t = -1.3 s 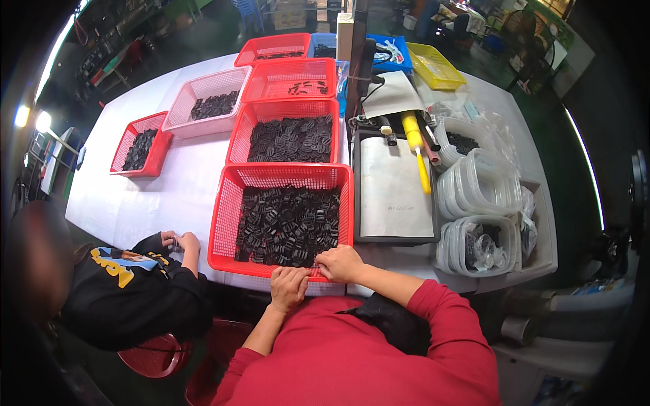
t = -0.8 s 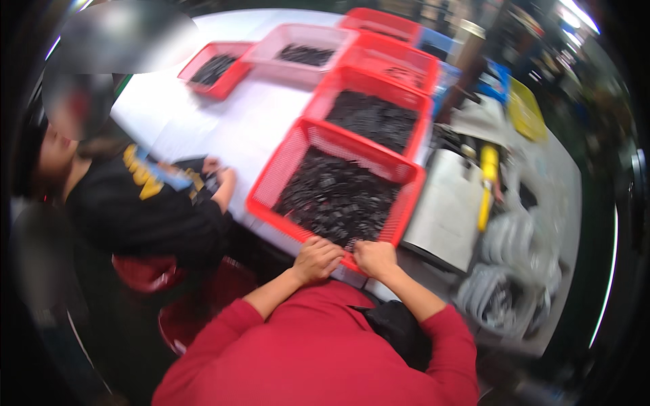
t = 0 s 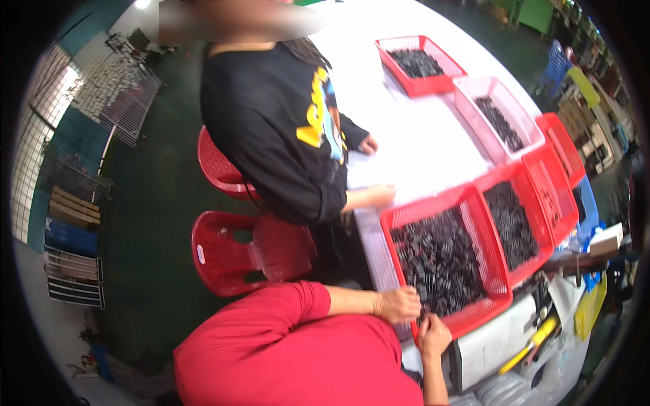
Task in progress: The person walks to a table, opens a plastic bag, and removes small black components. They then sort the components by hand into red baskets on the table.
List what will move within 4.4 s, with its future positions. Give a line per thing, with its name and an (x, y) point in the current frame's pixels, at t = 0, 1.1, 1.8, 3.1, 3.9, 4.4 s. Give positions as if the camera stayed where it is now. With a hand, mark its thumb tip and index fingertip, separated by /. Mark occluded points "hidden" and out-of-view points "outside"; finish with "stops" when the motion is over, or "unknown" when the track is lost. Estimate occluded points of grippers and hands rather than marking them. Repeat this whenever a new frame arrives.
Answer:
left hand: (411, 320)/(411, 314) (413, 326)/(415, 316) (402, 304)/(417, 307) (335, 339)/(337, 335) (333, 339)/(336, 336) (389, 373)/(397, 366)
right hand: (427, 318)/(427, 318) (434, 318)/(435, 318) (429, 312)/(432, 312) (392, 391)/(396, 384) outside unknown

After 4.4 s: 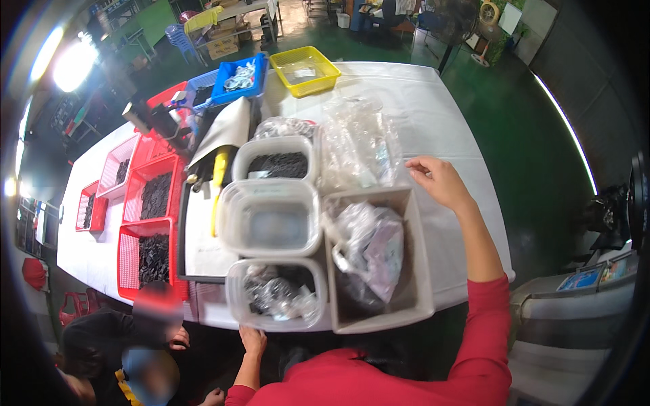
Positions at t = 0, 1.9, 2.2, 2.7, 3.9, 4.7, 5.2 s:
left hand: (259, 329)/(254, 320) (323, 376)/(323, 368) outside outside outside outside outside
right hand: (412, 174)/(409, 168) (275, 201)/(263, 202) (320, 359)/(284, 364) outside outside (135, 400)/(137, 400) (116, 367)/(118, 366)

